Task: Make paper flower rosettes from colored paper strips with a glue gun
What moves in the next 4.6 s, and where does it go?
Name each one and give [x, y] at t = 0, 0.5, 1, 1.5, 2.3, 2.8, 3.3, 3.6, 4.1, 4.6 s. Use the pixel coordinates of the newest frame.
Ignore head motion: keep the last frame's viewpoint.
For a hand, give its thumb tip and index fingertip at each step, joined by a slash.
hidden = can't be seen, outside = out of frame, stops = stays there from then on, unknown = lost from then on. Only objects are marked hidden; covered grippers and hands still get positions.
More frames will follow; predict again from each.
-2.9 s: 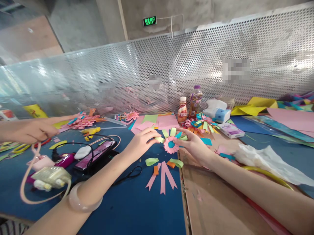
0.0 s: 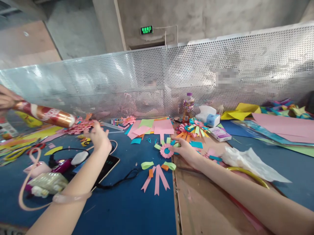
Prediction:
left hand: [103, 121]/[102, 117] [157, 149]/[160, 146] [157, 144]/[157, 141] [158, 144]/[157, 142] [157, 143]/[157, 139] [160, 145]/[157, 136] [162, 147]/[158, 137] [162, 148]/[159, 138] [160, 146]/[157, 136] [161, 148]/[158, 138]

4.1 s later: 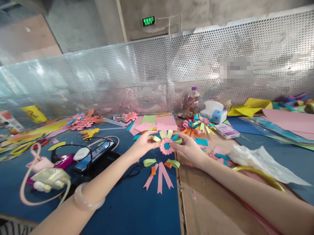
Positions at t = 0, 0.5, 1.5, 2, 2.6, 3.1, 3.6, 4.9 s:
pink paper flower rosette with green loops: [167, 145] [167, 145] [165, 137] [165, 147] [164, 149] [163, 149] [163, 149] [165, 141]
left hand: [162, 143]/[159, 132] [164, 145]/[160, 135] [165, 145]/[162, 129] [159, 146]/[161, 141] [160, 149]/[163, 144] [160, 148]/[162, 144] [160, 149]/[162, 144] [163, 144]/[160, 134]
right hand: [171, 144]/[170, 137] [171, 144]/[170, 137] [174, 142]/[171, 137] [174, 154]/[166, 151] [174, 155]/[166, 151] [174, 155]/[165, 152] [174, 156]/[165, 152] [170, 143]/[169, 135]

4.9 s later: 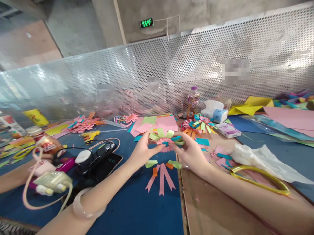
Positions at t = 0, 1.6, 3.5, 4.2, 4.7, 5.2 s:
pink paper flower rosette with green loops: [166, 142] [164, 147] stops
yellow glue gun: [91, 136] [91, 136] [97, 112] [173, 124] [180, 136] [176, 146]
light green paper loop: [151, 164] [151, 164] [151, 164] [151, 164] [152, 162] [144, 144]
left hand: [164, 145]/[161, 135] [164, 145]/[164, 144] [104, 117]/[100, 118] [156, 141]/[160, 141] [152, 164]/[150, 160] [144, 146]/[144, 142]
right hand: [171, 143]/[170, 136] [168, 144]/[168, 146] [177, 141]/[177, 133] [167, 131]/[165, 133] [173, 144]/[175, 151] [169, 155]/[177, 166]

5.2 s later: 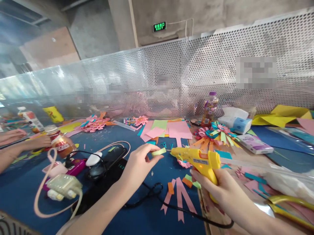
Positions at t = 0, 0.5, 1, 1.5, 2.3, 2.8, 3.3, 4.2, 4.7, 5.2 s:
right hand: [191, 171]/[201, 185] [192, 170]/[201, 187] [191, 171]/[206, 194] [191, 171]/[210, 195] [191, 171]/[205, 191] [191, 172]/[205, 191] [191, 174]/[200, 189] [192, 170]/[204, 186] stops

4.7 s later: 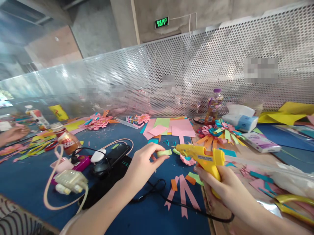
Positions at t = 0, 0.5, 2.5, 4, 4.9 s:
yellow glue gun: [205, 157] [201, 158] [117, 129] [115, 134] [115, 134]
light green paper loop: [164, 153] [159, 149] [169, 162] stops
left hand: [167, 157]/[164, 153] [161, 150]/[159, 148] [118, 128]/[112, 127] [182, 146]/[180, 143] [183, 149]/[182, 146]
right hand: [194, 167]/[204, 181] [193, 169]/[205, 183] [199, 154]/[198, 148] [192, 154]/[194, 143] [194, 157]/[195, 145]

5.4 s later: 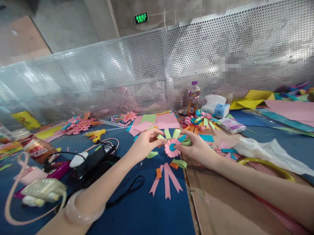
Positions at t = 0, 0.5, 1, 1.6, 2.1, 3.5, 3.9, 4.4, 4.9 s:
light green paper loop: [152, 155] [152, 155] [152, 155] [154, 154] [157, 145] [161, 145] [161, 146] [161, 145] [159, 147]
left hand: [165, 141]/[164, 136] [168, 144]/[162, 133] [168, 142]/[161, 130] [156, 156]/[151, 150] [157, 151]/[153, 148] [164, 151]/[158, 148] [164, 150]/[159, 148] [164, 150]/[157, 144] [162, 136]/[163, 140]
right hand: [175, 146]/[176, 136] [175, 146]/[176, 136] [174, 146]/[175, 131] [177, 140]/[180, 135] [176, 141]/[179, 139] stops

